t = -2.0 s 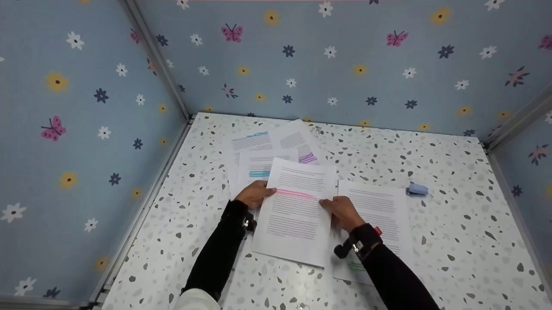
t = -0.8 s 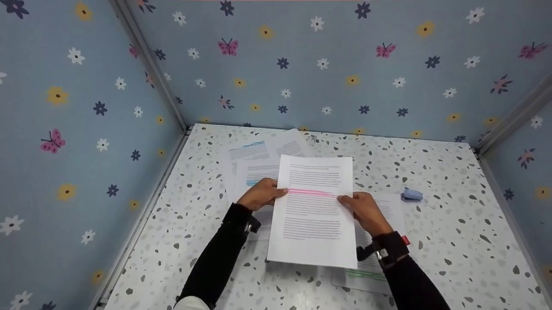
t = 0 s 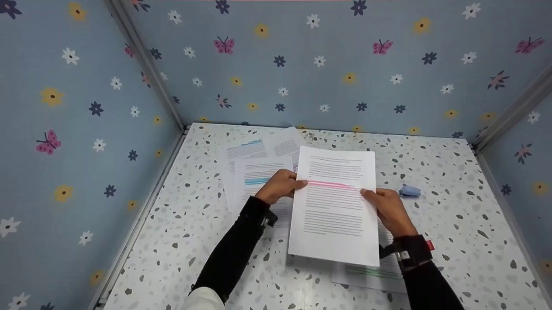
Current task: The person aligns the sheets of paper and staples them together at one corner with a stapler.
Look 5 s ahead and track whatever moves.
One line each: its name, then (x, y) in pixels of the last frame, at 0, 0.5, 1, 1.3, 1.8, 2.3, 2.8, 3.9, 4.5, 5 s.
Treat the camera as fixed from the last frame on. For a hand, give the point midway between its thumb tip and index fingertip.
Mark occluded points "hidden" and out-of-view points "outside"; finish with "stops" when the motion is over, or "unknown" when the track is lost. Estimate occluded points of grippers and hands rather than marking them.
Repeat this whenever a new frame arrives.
paper sheet with pink highlight: (335, 203) (356, 211) (369, 211) (372, 213) (370, 213) (375, 219) (375, 226) (375, 234) stops
left hand: (302, 179) (324, 184) (335, 186) (339, 188) (339, 187) (342, 194) (342, 202) (337, 214) (332, 215) (330, 216)
right hand: (353, 188) (376, 196) (388, 198) (392, 201) (391, 202) (393, 208) (393, 215) (398, 221) stops

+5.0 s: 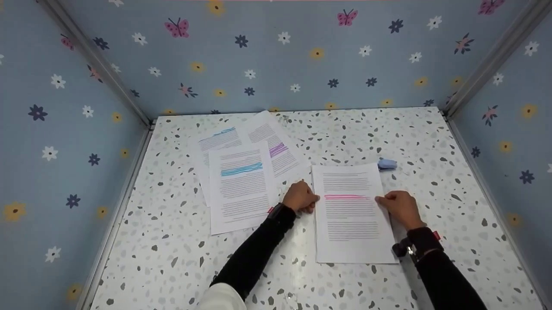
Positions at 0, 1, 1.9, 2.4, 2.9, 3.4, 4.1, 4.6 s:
paper sheet with wide blue highlight: (243, 186) (243, 186) (243, 186) (243, 186) (243, 186) (243, 185) (254, 194) (258, 198)
left hand: (310, 198) (308, 199) (309, 199) (308, 198) (265, 160) (246, 172) (258, 180) (263, 184)
right hand: (373, 196) (374, 195) (373, 195) (373, 196) (376, 187) (360, 190) (356, 190) (352, 190)

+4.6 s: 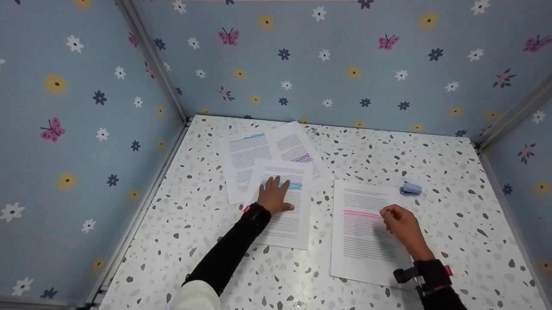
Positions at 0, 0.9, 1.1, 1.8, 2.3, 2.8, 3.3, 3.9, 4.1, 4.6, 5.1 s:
paper sheet with wide blue highlight: (279, 203) (283, 211) (284, 211) (284, 211) (284, 211) (286, 211) (287, 211) (291, 213) (290, 213) (293, 205) (302, 198)
left hand: (285, 190) (290, 190) (274, 172) (246, 178) (249, 181) (252, 182) (262, 186) (269, 192) (268, 191) (268, 185) (275, 177)
right hand: (374, 208) (359, 201) (349, 188) (320, 191) (318, 192) (316, 192) (308, 192) (305, 194) (305, 195) (309, 191) (319, 183)

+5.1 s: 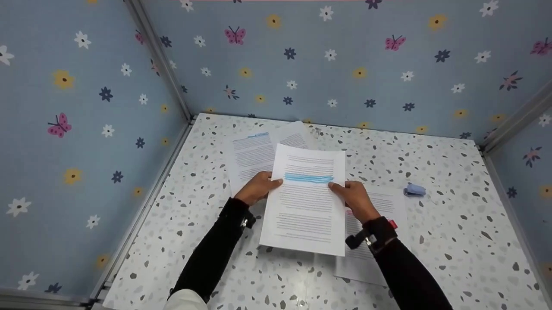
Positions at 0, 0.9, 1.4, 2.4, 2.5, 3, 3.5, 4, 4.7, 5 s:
paper sheet with wide blue highlight: (306, 198) (324, 198) (339, 198) (362, 204) (362, 205) (372, 205) (379, 209) (384, 219) (385, 224) (383, 226)
left hand: (280, 176) (296, 175) (309, 173) (331, 177) (331, 177) (338, 179) (347, 183) (351, 196) (350, 203) (343, 207)
right hand: (323, 183) (343, 182) (358, 182) (381, 186) (381, 186) (390, 187) (397, 191) (401, 202) (404, 208) (401, 211)

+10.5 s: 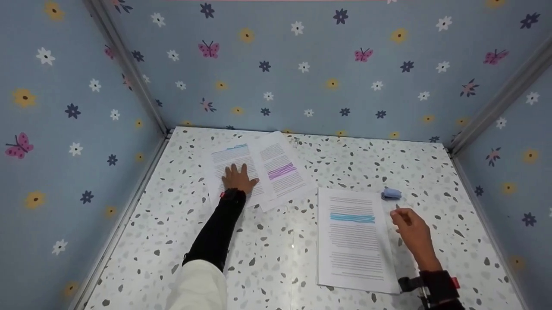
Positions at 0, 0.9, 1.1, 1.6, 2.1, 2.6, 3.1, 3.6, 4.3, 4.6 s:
paper sheet with blue-highlighted top line: (236, 175) (255, 186) (255, 187) (263, 197) (267, 208) (270, 219) (273, 223) stops
left hand: (245, 167) (262, 186) (262, 187) (270, 199) (275, 211) (279, 221) (280, 220) (233, 182) (231, 191) (234, 192)
right hand: (386, 206) (380, 209) (380, 207) (376, 207) (377, 210) (375, 211) (365, 208) (321, 190) (306, 200) (305, 200)

